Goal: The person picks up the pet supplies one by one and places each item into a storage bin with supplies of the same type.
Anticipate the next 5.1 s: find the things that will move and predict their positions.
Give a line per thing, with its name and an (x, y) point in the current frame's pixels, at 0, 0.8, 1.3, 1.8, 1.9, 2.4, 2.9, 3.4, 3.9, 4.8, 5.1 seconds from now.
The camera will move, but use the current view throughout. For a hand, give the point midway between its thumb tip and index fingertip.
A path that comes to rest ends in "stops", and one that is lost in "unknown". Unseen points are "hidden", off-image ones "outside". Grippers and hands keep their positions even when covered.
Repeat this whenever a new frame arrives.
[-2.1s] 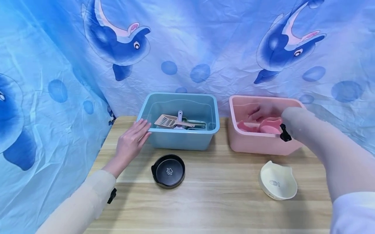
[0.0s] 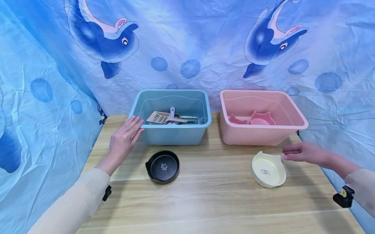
cream cat-ear pet bowl: (268, 170) (268, 170) (268, 170) (266, 170) (265, 171) (266, 170) (281, 166) (286, 131) (267, 105) (246, 119) (245, 121)
right hand: (282, 155) (274, 166) (275, 164) (272, 164) (272, 164) (272, 162) (285, 152) (289, 115) (271, 90) (246, 110) (246, 114)

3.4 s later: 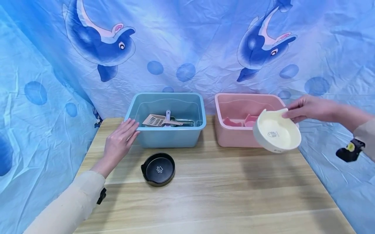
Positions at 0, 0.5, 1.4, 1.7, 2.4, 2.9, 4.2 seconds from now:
cream cat-ear pet bowl: (277, 132) (259, 107) (239, 121) (239, 123) (235, 124) stops
right hand: (279, 117) (263, 93) (240, 112) (240, 116) (237, 117) (240, 111) (283, 121)

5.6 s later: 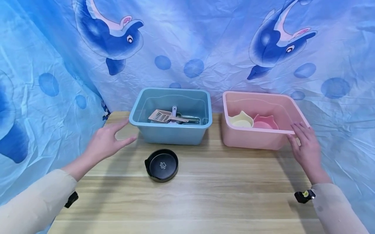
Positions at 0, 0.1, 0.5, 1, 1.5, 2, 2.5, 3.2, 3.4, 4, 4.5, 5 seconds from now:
black paw-print pet bowl: (162, 165) (162, 165) (162, 165) (162, 165) (162, 165) (162, 164) (163, 167) (166, 167) (167, 167) (165, 164) (189, 128) (242, 107)
left hand: (127, 129) (128, 131) (133, 142) (140, 147) (149, 151) (152, 154) (154, 156) (153, 159) (154, 159) (151, 152) (173, 114) (227, 94)

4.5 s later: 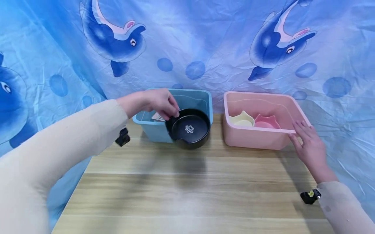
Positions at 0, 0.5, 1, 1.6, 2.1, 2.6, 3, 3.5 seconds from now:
black paw-print pet bowl: (189, 129) (242, 108) (266, 106) (268, 117) (261, 116) (251, 118) (246, 120) (242, 122)
left hand: (175, 115) (227, 95) (250, 96) (254, 105) (251, 103) (245, 104) (242, 108) (247, 105)

